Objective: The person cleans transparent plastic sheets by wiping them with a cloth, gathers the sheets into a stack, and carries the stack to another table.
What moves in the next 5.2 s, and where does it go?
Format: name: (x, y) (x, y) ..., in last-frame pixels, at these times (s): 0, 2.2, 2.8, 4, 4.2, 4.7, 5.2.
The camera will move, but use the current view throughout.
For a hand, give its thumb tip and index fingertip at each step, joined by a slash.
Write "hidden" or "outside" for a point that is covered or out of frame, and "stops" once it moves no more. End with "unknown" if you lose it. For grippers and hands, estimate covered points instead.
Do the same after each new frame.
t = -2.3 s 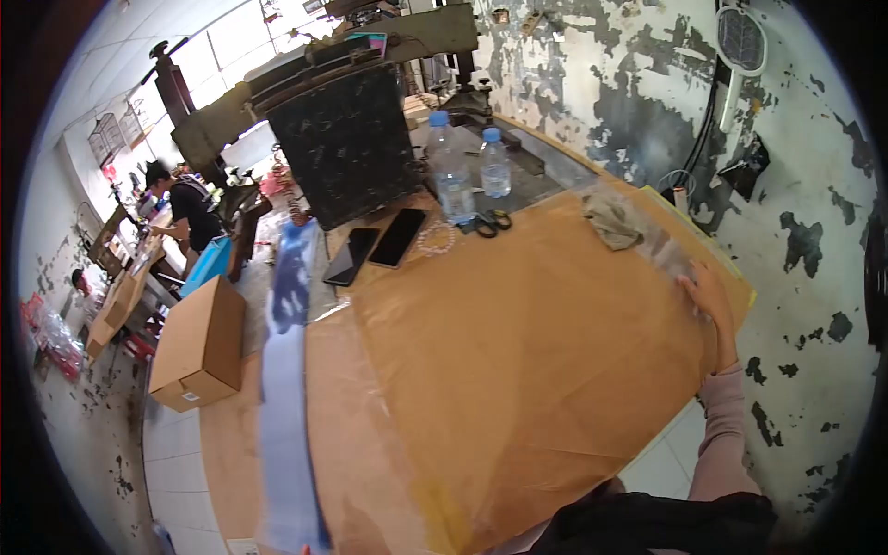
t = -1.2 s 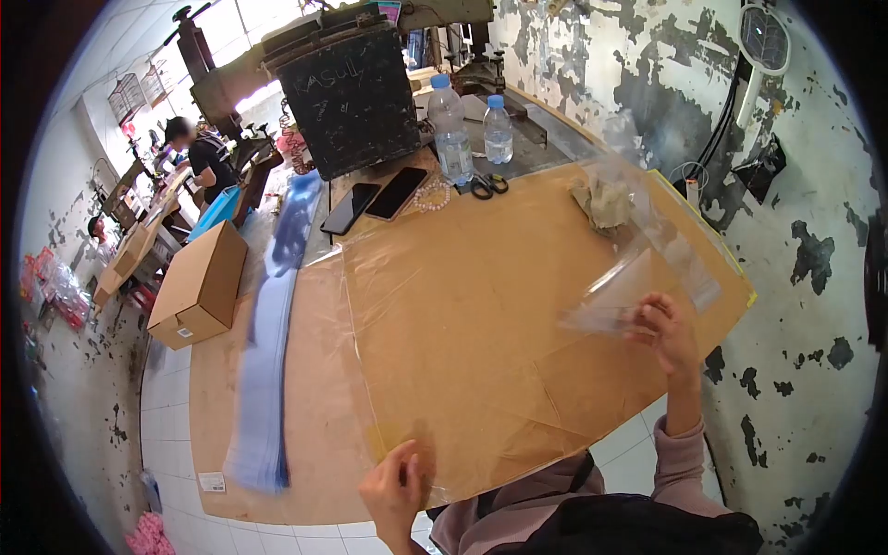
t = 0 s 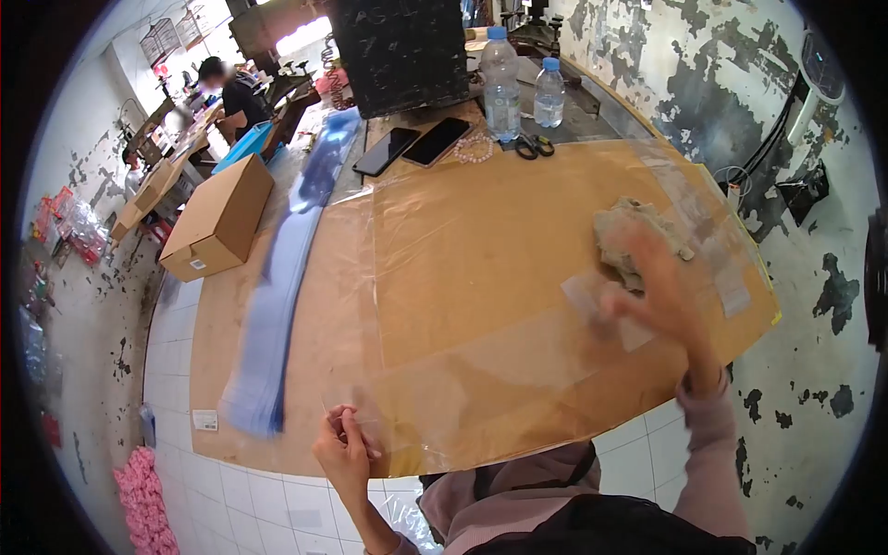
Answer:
grey-beige wiping cloth: (631, 239) hidden (657, 181) (628, 178) (577, 113) (340, 453) (567, 292)
long transparent plastic sheet: (499, 364) hidden (503, 373) (471, 372) (472, 375) (505, 340) (499, 352)

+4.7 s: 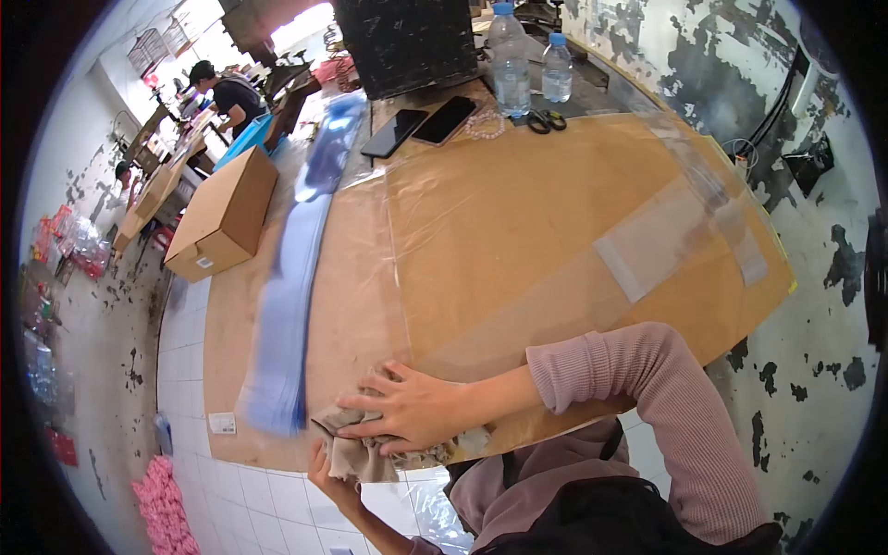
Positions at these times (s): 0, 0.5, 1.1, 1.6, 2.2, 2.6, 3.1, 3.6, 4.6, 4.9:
grey-beige wiping cloth: (368, 447) (593, 265) (688, 186) (635, 128) (597, 146) stops
long transparent plastic sheet: (534, 316) (527, 329) (542, 315) (542, 326) (526, 370) (447, 366) (216, 335) (268, 263) hidden hidden
long transparent plastic sheet: (673, 222) (673, 222) (673, 222) (673, 222) (673, 222) (673, 222) (673, 222) (673, 222) (691, 233) (703, 231)
left hand: (353, 449)/(347, 442) (360, 442)/(354, 444) (357, 445)/(350, 444) (296, 496)/(296, 497) (289, 509)/(297, 512) outside outside (233, 406)/(225, 406) (539, 334)/(537, 283) (623, 324)/(640, 287)
right hand: (385, 447)/(347, 433) (614, 257)/(590, 237) (695, 171)/(690, 159) (679, 103)/(676, 90) (691, 212)/(687, 199) (633, 175)/(624, 162) (306, 101)/(291, 96) (307, 231)/(309, 208) (680, 291)/(684, 243) (647, 318)/(659, 270)

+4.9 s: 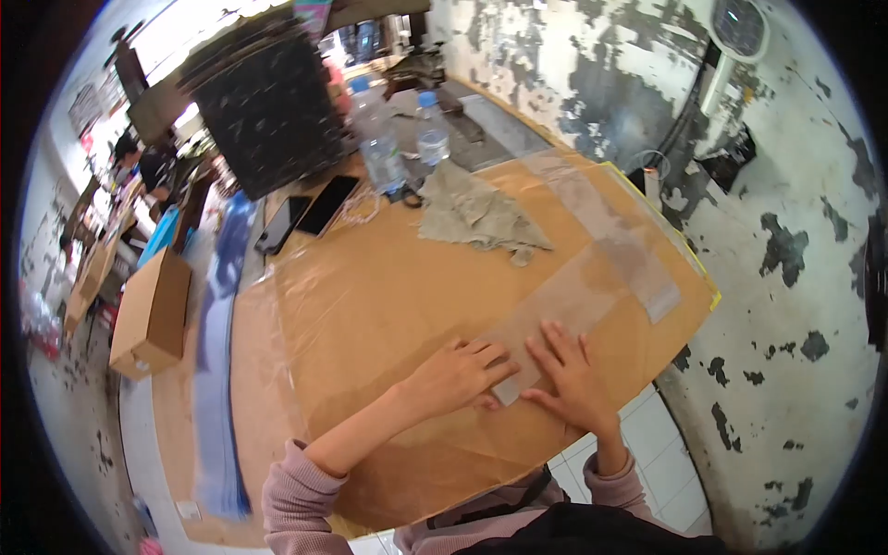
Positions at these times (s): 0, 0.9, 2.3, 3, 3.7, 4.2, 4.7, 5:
grey-beige wiping cloth: (476, 214) (476, 214) (319, 296) (290, 473) (304, 453) (424, 349) (530, 247) (568, 224)
long transparent plastic sheet: (576, 298) (405, 368) (358, 424) (429, 366) (462, 334) (444, 359) (430, 377) (432, 392)
left hand: (496, 406)/(509, 368) (321, 395)/(317, 391) (310, 488)/(274, 469) (310, 483)/(294, 467) (285, 473)/(280, 464) unknown
right hand: (527, 391)/(533, 343) (501, 338)/(517, 333) (332, 282)/(323, 271) (305, 466)/(270, 452) (329, 481)/(291, 445) unknown

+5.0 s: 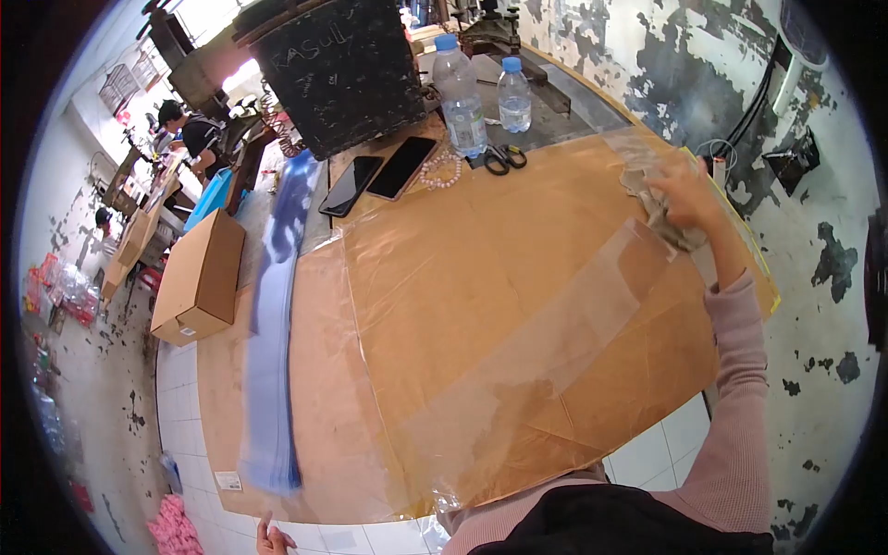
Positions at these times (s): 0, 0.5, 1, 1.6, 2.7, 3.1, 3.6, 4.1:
grey-beige wiping cloth: (658, 208) (662, 220) (652, 190) (317, 457) (524, 191) (546, 207) stops
long transparent plastic sheet: (506, 368) (469, 359) (446, 333) (459, 317) (370, 485) outside outside (250, 460)
left hand: (275, 528)/(266, 512) (252, 531)/(250, 529) (327, 493)/(324, 475) (344, 467)/(305, 458) outside outside unknown
right hand: (672, 206)/(647, 182) (645, 195)/(633, 193) (659, 201)/(662, 180) (368, 461)/(335, 442) (552, 201)/(538, 176) (362, 546)/(264, 515) (336, 542)/(352, 533) (280, 260)/(278, 261)

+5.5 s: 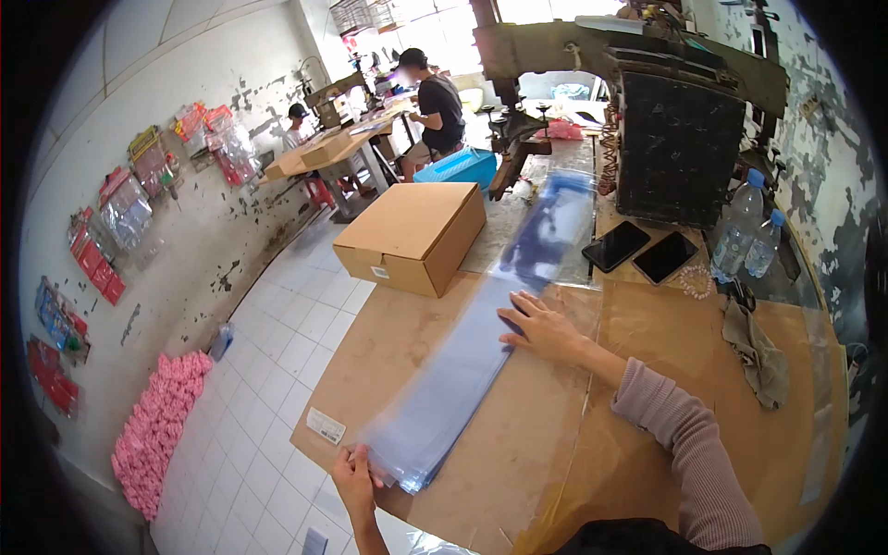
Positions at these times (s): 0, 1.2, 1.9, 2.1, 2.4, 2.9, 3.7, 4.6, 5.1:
grey-beige wiping cloth: (755, 350) (755, 350) (755, 350) (755, 350) (755, 350) (755, 350) (795, 282) (586, 470) (703, 402)
long transparent plastic sheet: hidden (822, 376) (807, 393) (806, 405) (809, 401) (701, 440) (656, 460) (671, 436) (623, 454)
left hand: (359, 443)/(368, 450) (517, 477)/(504, 464) (580, 502)/(588, 490) (578, 505)/(582, 494) (575, 508)/(581, 496) (594, 504)/(567, 462) (537, 495)/(514, 462) (514, 510)/(482, 473) (327, 512)/(320, 498)
right hand: (503, 340)/(505, 312) (814, 445)/(834, 433) (803, 488)/(818, 473) (783, 508)/(798, 495) (816, 478)/(813, 482) outside (832, 283)/(847, 258) (597, 498)/(578, 478) (711, 418)/(701, 400)

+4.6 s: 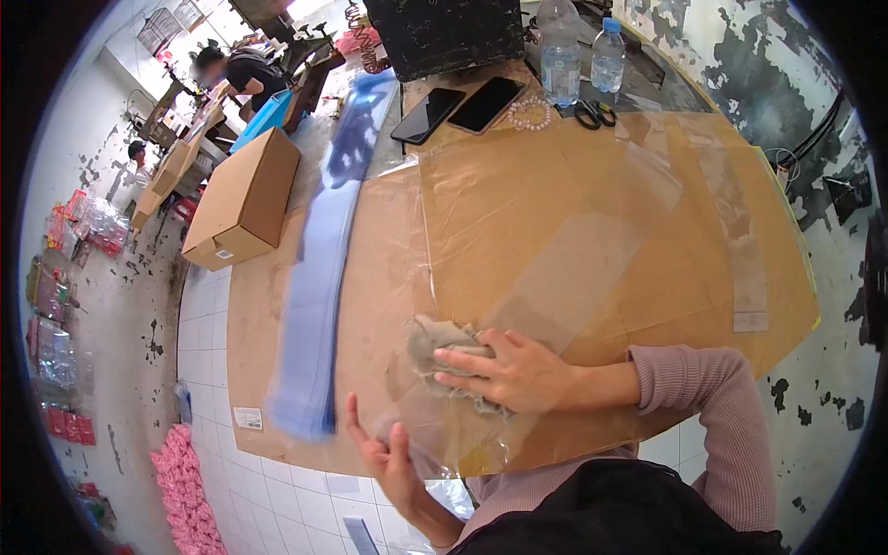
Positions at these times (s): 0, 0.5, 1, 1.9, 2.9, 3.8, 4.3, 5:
grey-beige wiping cloth: (451, 358) (571, 234) (608, 176) (702, 163) (342, 489) (611, 198) (656, 166) (685, 246)
long transparent plastic sheet: (555, 284) (515, 321) (504, 334) (697, 94) (528, 307) (512, 334) (418, 448) outside
left hand: (402, 427)/(355, 399) (261, 495)/(247, 484) (211, 549)/(203, 536) (705, 7)/(678, 11) (393, 468)/(412, 484) (303, 539)/(324, 551) outside outside
right hand: (485, 384)/(446, 370) (597, 250)/(571, 233) (625, 190)/(604, 170) (719, 164)/(709, 152) (414, 440)/(393, 417) (642, 202)/(611, 192) (666, 171)/(653, 155) outside/(319, 542)

